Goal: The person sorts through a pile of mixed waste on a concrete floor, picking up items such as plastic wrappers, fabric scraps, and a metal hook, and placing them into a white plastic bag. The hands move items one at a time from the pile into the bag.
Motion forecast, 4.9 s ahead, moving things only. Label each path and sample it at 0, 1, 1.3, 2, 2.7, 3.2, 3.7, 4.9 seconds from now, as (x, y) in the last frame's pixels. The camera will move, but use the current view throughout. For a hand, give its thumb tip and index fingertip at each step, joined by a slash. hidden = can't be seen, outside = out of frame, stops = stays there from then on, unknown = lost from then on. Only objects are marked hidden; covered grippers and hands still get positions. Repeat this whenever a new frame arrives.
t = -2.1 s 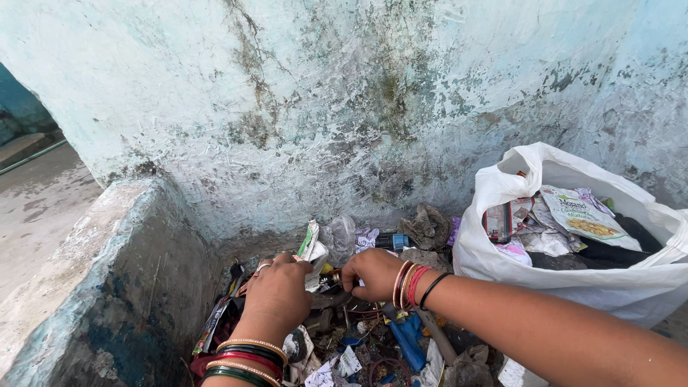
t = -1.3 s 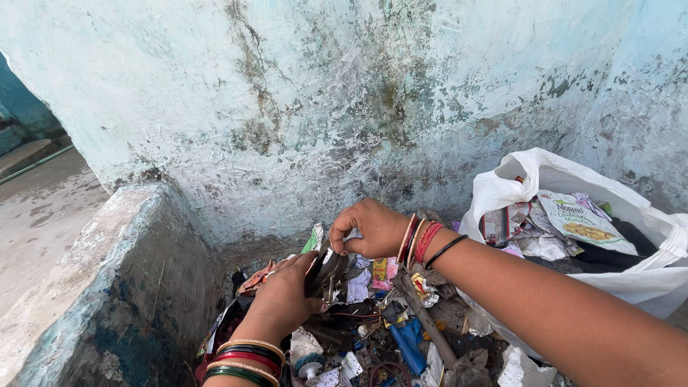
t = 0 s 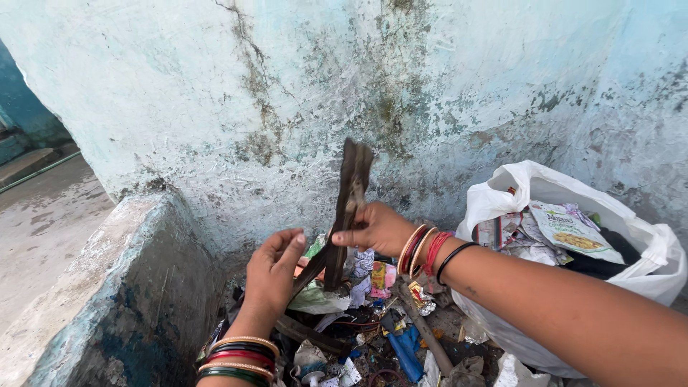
dark brown zipper strip: (342, 231) (419, 205) (384, 237) (371, 236) (393, 220) (384, 247) (374, 253) (396, 254)
left hand: (302, 240)/(301, 233) (321, 279)/(316, 279) (343, 260)/(339, 257) (375, 271)/(342, 241) (384, 298)/(365, 263) (392, 278)/(382, 289) (395, 296)/(378, 294) (366, 268)/(376, 259)
right hand: (336, 240)/(337, 238) (412, 175)/(412, 173) (393, 237)/(399, 231) (385, 226)/(384, 220) (394, 197)/(388, 194) (380, 223)/(378, 212) (363, 247)/(362, 228) (382, 229)/(378, 226)

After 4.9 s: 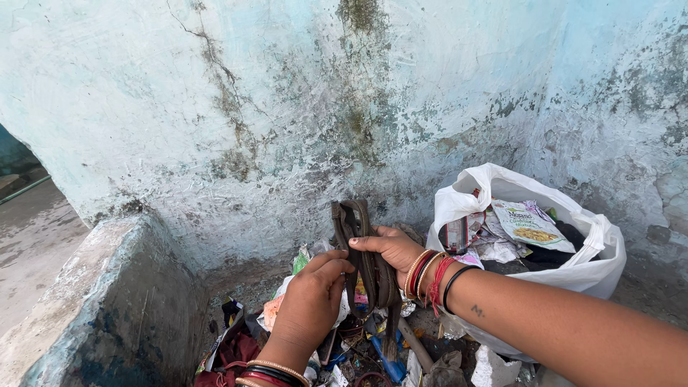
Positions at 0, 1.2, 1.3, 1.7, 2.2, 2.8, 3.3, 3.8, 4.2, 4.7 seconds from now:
dark brown zipper strip: (369, 263) (569, 165) (588, 159) (615, 165) (617, 190) (602, 203) (571, 216) (535, 203) (553, 234) (559, 232)
white plastic bag: (525, 258) (525, 258) (525, 258) (525, 258) (526, 269) (521, 268) (515, 272) stops
left hand: (340, 279)/(349, 269) (385, 273)/(381, 257) (414, 262)/(408, 247) (454, 236)/(438, 226) (425, 257)/(428, 221) (435, 245)/(441, 240) (431, 255)/(407, 211) (436, 251)/(402, 205) (446, 254)/(406, 206) (442, 269)/(426, 270)
right hand: (355, 240)/(352, 237) (493, 158)/(486, 161) (512, 151)/(504, 154) (547, 159)/(535, 162) (536, 184)/(533, 191) (523, 208)/(519, 209) (494, 211)/(495, 220) (487, 186)/(483, 182) (492, 267)/(486, 250) (475, 276)/(448, 211)

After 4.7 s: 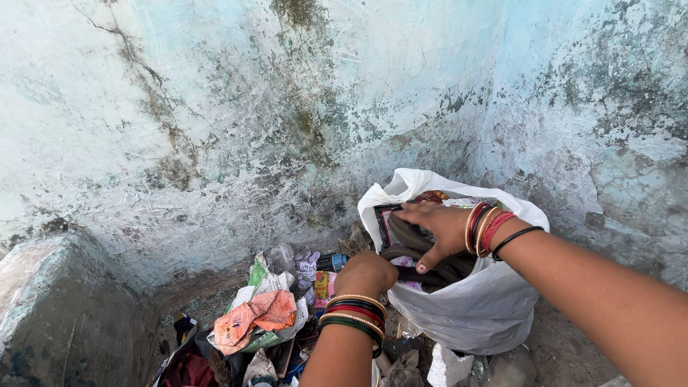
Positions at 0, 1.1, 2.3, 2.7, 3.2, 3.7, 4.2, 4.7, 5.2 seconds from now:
dark brown zipper strip: (428, 249) (440, 244) (439, 203) (439, 203) (439, 203) (439, 203) (439, 203) (444, 203) (441, 212)
white plastic bag: (457, 266) (473, 264) (469, 242) (485, 264) (481, 277) (484, 247) (482, 261) (501, 253) (496, 263)
left hand: (391, 270)/(377, 271) (414, 247)/(397, 254) (375, 216)/(371, 232) (408, 240)/(384, 251) (384, 264)/(381, 261) (390, 205)/(392, 199) (403, 227)/(407, 221) (424, 197)/(426, 195) (421, 209)/(423, 207)
right hand: (424, 274)/(397, 210) (453, 278)/(434, 227) (533, 151)/(534, 154) (503, 185)/(527, 165) (510, 208)/(501, 203) (540, 151)/(534, 146) (530, 164)/(522, 154) (456, 234)/(436, 226) (445, 243)/(431, 220)

